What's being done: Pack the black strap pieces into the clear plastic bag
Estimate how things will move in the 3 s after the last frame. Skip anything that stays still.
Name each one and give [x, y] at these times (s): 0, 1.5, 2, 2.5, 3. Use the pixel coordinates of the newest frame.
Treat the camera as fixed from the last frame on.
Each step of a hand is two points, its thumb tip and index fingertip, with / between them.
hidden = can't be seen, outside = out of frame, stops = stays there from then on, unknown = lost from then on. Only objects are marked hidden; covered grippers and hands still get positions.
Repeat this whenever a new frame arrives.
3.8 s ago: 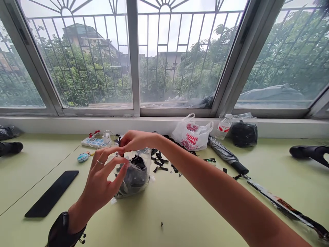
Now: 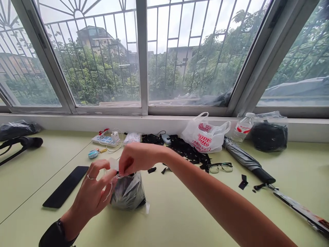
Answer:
clear plastic bag of black straps: [127, 189] hidden hidden [117, 194] [117, 193]
short black strap piece: hidden [133, 151] [131, 155] [140, 157] [125, 150]
right hand: [127, 173]/[121, 179] [135, 152]/[136, 153] [132, 157]/[133, 158] [142, 159]/[143, 159] [123, 151]/[129, 152]

